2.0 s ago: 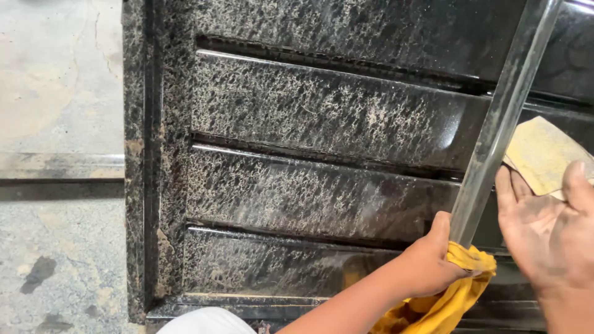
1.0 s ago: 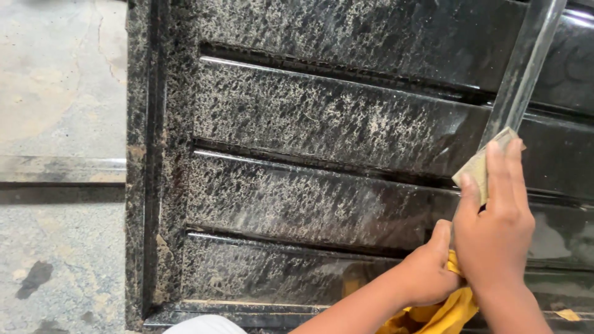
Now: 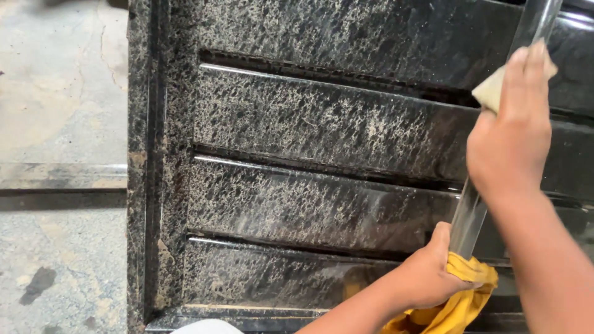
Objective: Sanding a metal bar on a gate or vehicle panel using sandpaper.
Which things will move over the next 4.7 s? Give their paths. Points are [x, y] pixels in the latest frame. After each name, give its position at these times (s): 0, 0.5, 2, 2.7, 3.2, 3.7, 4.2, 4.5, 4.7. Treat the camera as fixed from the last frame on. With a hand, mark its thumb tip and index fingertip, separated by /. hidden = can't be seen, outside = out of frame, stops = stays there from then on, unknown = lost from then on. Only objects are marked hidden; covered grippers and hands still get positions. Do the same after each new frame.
folded yellowish sandpaper: [497, 88] [495, 122] [536, 24] [523, 78] [521, 93] [502, 166] [497, 146] [525, 80] [527, 83]
long metal bar: [501, 130] [493, 131] [502, 130] [514, 121] [512, 118] [515, 121] [508, 122] stops
yellow cloth: [459, 295] [458, 296] [474, 293] [475, 294] [478, 278] [478, 287] [468, 295] stops
left hand: [480, 285]/[456, 240] [476, 282]/[460, 237] [488, 287]/[466, 240] [490, 293]/[452, 210] [491, 282]/[464, 215] [492, 289]/[462, 224] [486, 290]/[463, 218] stops
right hand: [494, 110]/[527, 57] [497, 142]/[514, 89] [529, 49]/outside [523, 105]/[540, 49] [527, 110]/[530, 60] [508, 187]/[512, 137] [506, 176]/[498, 128] [525, 112]/[534, 62] [531, 108]/[538, 56]

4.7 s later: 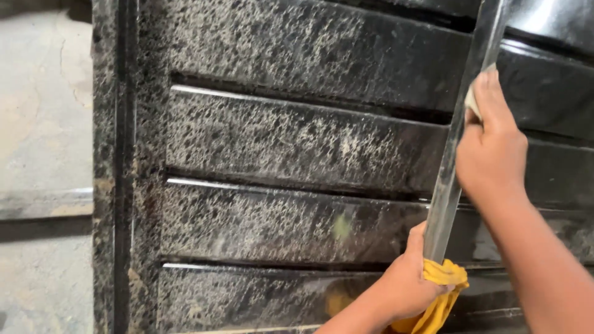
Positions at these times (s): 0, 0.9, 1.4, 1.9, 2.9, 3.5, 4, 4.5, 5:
folded yellowish sandpaper: [474, 96] [463, 128] [458, 160] [446, 147] [459, 131] [452, 134] [430, 210] [430, 200] [430, 189]
long metal bar: [459, 130] [454, 132] [458, 128] [463, 116] [457, 138] [454, 134] [456, 129] [453, 127] [461, 126]
right hand: [480, 118]/[481, 73] [469, 143]/[471, 102] [458, 173]/[466, 136] [446, 194]/[433, 152] [481, 164]/[451, 143] [464, 203]/[430, 191] [464, 229]/[434, 228] [514, 216]/[497, 197] [458, 201]/[426, 182]

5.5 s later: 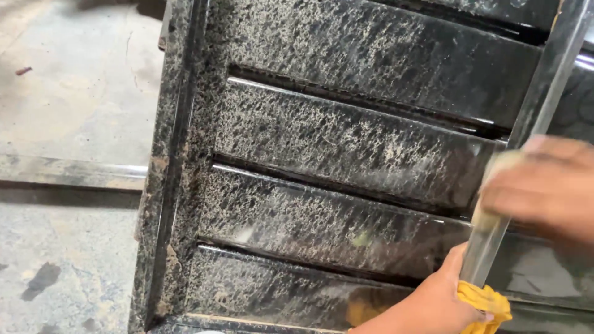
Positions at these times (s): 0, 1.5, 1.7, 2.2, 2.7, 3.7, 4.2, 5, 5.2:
folded yellowish sandpaper: [495, 181] [485, 204] [490, 224] [483, 214] [493, 226] [521, 185] [493, 229] [473, 259] [512, 173]
long metal bar: [526, 139] [514, 146] [524, 156] [520, 152] [527, 153] [529, 141] [528, 146] [517, 146] [526, 135]
yellow cloth: [484, 306] [478, 309] [491, 317] [482, 318] [488, 318] [485, 314] [487, 317] [479, 317] [482, 319]
left hand: [493, 317]/[475, 246] [484, 323]/[485, 307] [495, 328]/[493, 308] [492, 330]/[488, 309] outside/[501, 302] [492, 325]/[494, 295] [494, 331]/[491, 308] [484, 325]/[491, 289] [489, 332]/[493, 295]
right hand: [520, 206]/[493, 191] [515, 235]/[476, 210] [512, 247]/[483, 213] [503, 245]/[479, 218] [523, 266]/[486, 229] [558, 226]/[510, 192] [548, 255]/[488, 235] [508, 272]/[467, 258] [554, 211]/[490, 190]

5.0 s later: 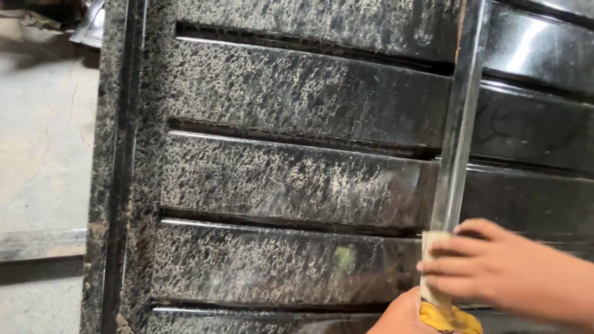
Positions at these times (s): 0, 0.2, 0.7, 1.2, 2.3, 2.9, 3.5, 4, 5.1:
folded yellowish sandpaper: [436, 264] [454, 179] [444, 245] [451, 211] [445, 207] [447, 241] [444, 210] [450, 202] [507, 298]
long metal bar: [456, 153] [461, 142] [465, 148] [463, 149] [459, 145] [465, 147] [463, 146] [463, 147] [471, 163]
yellow cloth: [452, 320] [455, 321] [454, 319] [453, 320] [448, 311] [456, 315] [456, 319] [456, 321] [469, 331]
left hand: [457, 328]/[459, 290] [462, 333]/[462, 296] [459, 325]/[462, 301] [465, 331]/[465, 297] [457, 316]/[457, 293] [458, 324]/[461, 299] [461, 333]/[458, 300] outside/[458, 306] outside/[476, 331]
right hand: [468, 272]/[431, 264] [494, 209]/[439, 197] [494, 258]/[440, 241] [499, 227]/[442, 206] [483, 234]/[432, 212] [478, 260]/[438, 234] [460, 241]/[434, 208] [457, 243]/[437, 208] [558, 304]/[546, 279]

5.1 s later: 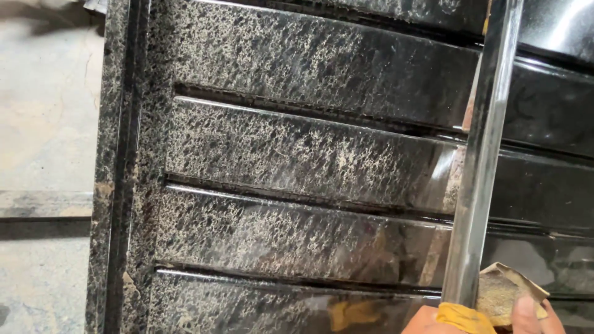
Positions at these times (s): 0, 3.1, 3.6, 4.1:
folded yellowish sandpaper: [506, 292] [455, 236] [439, 256] [429, 277]
long metal bar: [484, 153] hidden hidden [460, 173]
yellow cloth: [464, 320] hidden hidden outside
right hand: [558, 302]/[548, 277] [453, 269]/[466, 231] [431, 279]/[447, 246] [423, 303]/[439, 270]

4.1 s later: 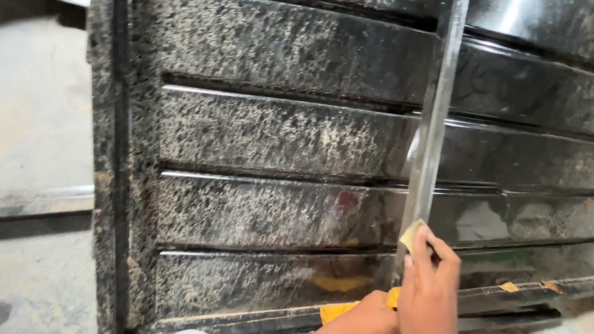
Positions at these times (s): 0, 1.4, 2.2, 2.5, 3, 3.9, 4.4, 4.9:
folded yellowish sandpaper: [413, 236] [438, 272] [395, 211] [397, 219] [404, 227] [386, 221] [397, 207] [398, 215]
long metal bar: [430, 144] [424, 132] [417, 123] [419, 123] [413, 130] stops
yellow cloth: [357, 308] [409, 298] [383, 306] [384, 302] [388, 308] [386, 303] [390, 309] [391, 308]
left hand: [413, 323]/[415, 309] [414, 295]/[398, 236] [408, 269]/[414, 266] [404, 274]/[411, 268] [407, 279]/[405, 270] [406, 284]/[406, 269] [409, 289]/[403, 270] [405, 287]/[399, 263]
right hand: [409, 259]/[421, 228] [443, 282]/[445, 264] [396, 236]/[395, 202] [407, 243]/[397, 213] [416, 249]/[400, 220] [428, 243]/[387, 226] [431, 224]/[396, 210] [428, 244]/[392, 224]

